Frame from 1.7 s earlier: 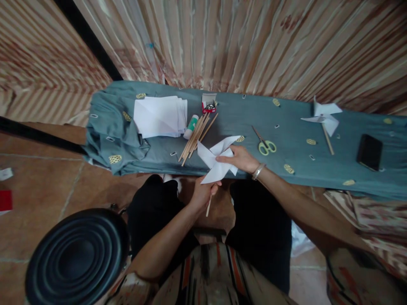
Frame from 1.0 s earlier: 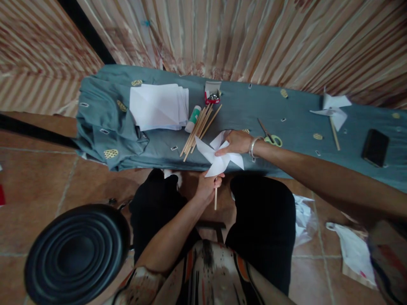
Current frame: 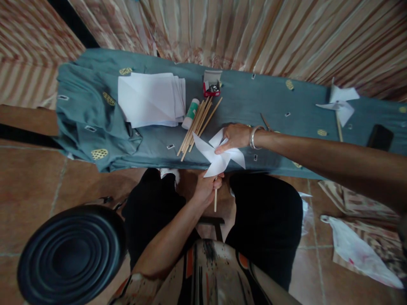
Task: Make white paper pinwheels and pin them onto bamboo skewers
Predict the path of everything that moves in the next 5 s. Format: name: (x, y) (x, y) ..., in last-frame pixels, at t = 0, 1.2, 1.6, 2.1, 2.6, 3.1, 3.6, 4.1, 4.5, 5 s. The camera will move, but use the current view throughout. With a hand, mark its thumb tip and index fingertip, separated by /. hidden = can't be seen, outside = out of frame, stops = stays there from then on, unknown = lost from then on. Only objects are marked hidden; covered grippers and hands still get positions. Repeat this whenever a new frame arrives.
white paper pinwheel on bamboo skewer: (215, 152) (214, 152) (214, 152) (215, 152) (217, 150) (231, 138) (266, 71) (273, 76) (274, 81) (278, 95)
left hand: (223, 170)/(221, 176) (222, 172)/(219, 175) (221, 172)/(220, 176) (221, 172)/(219, 174) (222, 171)/(220, 175) (233, 164)/(229, 165) (273, 108)/(260, 108) (265, 124)/(259, 117) (263, 130)/(256, 123) (265, 139)/(258, 133)
right hand: (214, 154)/(228, 148) (214, 153)/(227, 149) (214, 152)/(226, 149) (214, 152)/(226, 148) (214, 149)/(230, 151) (258, 127)/(247, 139) (249, 146)/(243, 153) (246, 143)/(244, 152) (284, 123)/(273, 128) (287, 120)/(283, 115)

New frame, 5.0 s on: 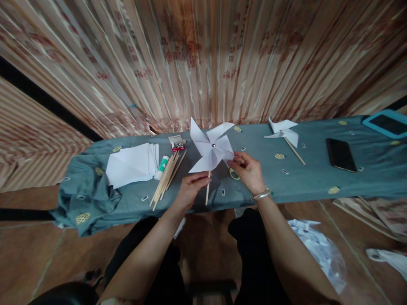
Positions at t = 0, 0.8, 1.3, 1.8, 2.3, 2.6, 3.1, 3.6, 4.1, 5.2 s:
white paper pinwheel on bamboo skewer: (213, 147) (207, 146) (203, 147) (206, 149) (207, 149) (204, 147) (212, 151) (209, 148) (206, 147) (205, 149)
left hand: (213, 179)/(210, 175) (211, 180)/(208, 173) (206, 180)/(204, 174) (208, 184)/(206, 176) (208, 182)/(207, 175) (207, 181)/(206, 174) (211, 187)/(210, 178) (209, 182)/(207, 175) (206, 181)/(206, 175) (203, 183)/(202, 174)
right hand: (226, 161)/(228, 156) (218, 165)/(222, 171) (217, 170)/(214, 175) (217, 164)/(222, 157) (215, 167)/(217, 161) (217, 169)/(217, 175) (227, 162)/(231, 157) (217, 169)/(220, 167) (211, 178)/(211, 180) (222, 167)/(227, 160)

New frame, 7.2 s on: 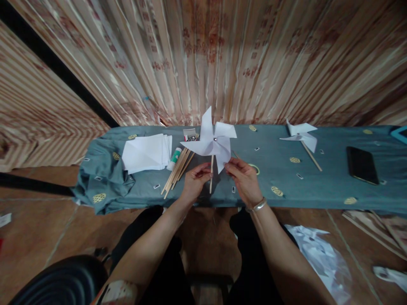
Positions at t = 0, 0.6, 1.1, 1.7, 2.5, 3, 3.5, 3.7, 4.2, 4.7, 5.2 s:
white paper pinwheel on bamboo skewer: (215, 141) (216, 142) (223, 146) (222, 145) (225, 148) (222, 145) (221, 145) (221, 145) (218, 144) (223, 148) (221, 145)
left hand: (214, 175)/(211, 165) (215, 175)/(212, 166) (218, 179)/(215, 170) (218, 178)/(215, 171) (220, 181)/(217, 171) (217, 178)/(215, 168) (220, 179)/(217, 169) (220, 178)/(217, 173) (217, 178)/(214, 173) (219, 180)/(215, 175) (217, 178)/(214, 170)
right hand: (224, 164)/(225, 160) (234, 162)/(234, 160) (233, 162)/(237, 155) (225, 166)/(226, 160) (239, 162)/(243, 154) (235, 162)/(238, 156) (229, 164)/(232, 158) (221, 168)/(223, 163) (235, 164)/(234, 165) (256, 157)/(258, 153) (239, 163)/(242, 158)

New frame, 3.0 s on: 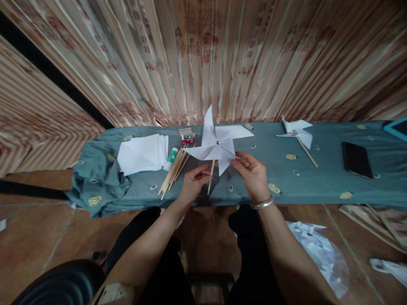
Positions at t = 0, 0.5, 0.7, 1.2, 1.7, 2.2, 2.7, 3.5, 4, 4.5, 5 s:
white paper pinwheel on bamboo skewer: (218, 144) (216, 144) (216, 144) (213, 143) (219, 146) (216, 144) (216, 144) (206, 137) (212, 137) (208, 139) (209, 140)
left hand: (214, 177)/(211, 167) (217, 178)/(213, 168) (217, 177)/(213, 172) (214, 177)/(210, 172) (215, 179)/(211, 175) (213, 177)/(210, 169) (214, 177)/(211, 166) (210, 172)/(206, 164) (210, 172)/(208, 167) (206, 173)/(204, 169) (205, 174)/(203, 170)
right hand: (230, 160)/(233, 155) (225, 163)/(227, 157) (216, 167)/(219, 161) (230, 163)/(229, 163) (251, 155)/(253, 151) (234, 161)/(238, 156) (216, 167)/(216, 165) (204, 188)/(205, 192) (204, 185)/(206, 191) (238, 151)/(238, 150) (227, 152)/(228, 155)

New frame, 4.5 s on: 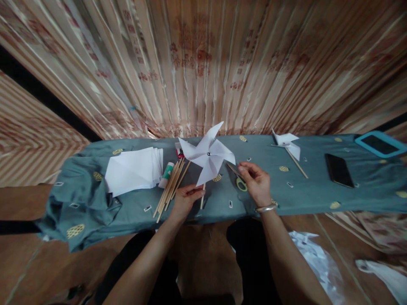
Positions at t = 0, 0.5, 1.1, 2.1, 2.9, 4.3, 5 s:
white paper pinwheel on bamboo skewer: (208, 155) (209, 156) (207, 154) (210, 151) (216, 130) hidden (281, 144)
left hand: (207, 192)/(204, 186) (206, 193)/(202, 188) (203, 190)/(201, 185) (211, 187)/(207, 182) (208, 176)/(204, 169) (207, 184)/(205, 178) (201, 185)/(204, 188)
right hand: (238, 167)/(237, 166) (228, 169)/(228, 171) (201, 188)/(204, 196) (227, 175)/(226, 182) (219, 176)/(220, 181) unknown

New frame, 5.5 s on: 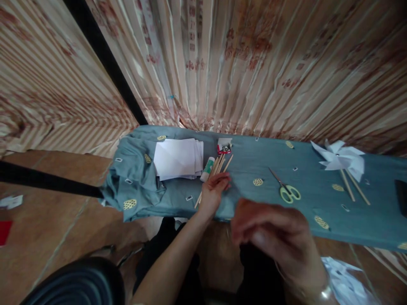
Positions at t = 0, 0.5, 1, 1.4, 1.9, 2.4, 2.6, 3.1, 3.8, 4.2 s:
square white paper sheet: (175, 158) (175, 158) (173, 160) (175, 158) (176, 158) (247, 147) (252, 175) (260, 191) (256, 188) (252, 187)
left hand: (231, 179)/(229, 175) (253, 217)/(259, 215) (272, 261)/(275, 262) (271, 260)/(275, 260) (267, 246)/(272, 248) (248, 214)/(253, 213) (237, 201)/(236, 194) (243, 202)/(247, 197) (257, 216)/(264, 201) (258, 226)/(259, 201)
right hand: (251, 279)/(240, 268) (191, 183)/(196, 189) (177, 178)/(178, 171) (186, 169)/(184, 169) (189, 161)/(193, 165) (258, 171)/(254, 169) (270, 198)/(261, 190) (279, 214)/(269, 208) (272, 196)/(267, 189) (269, 191)/(265, 184)

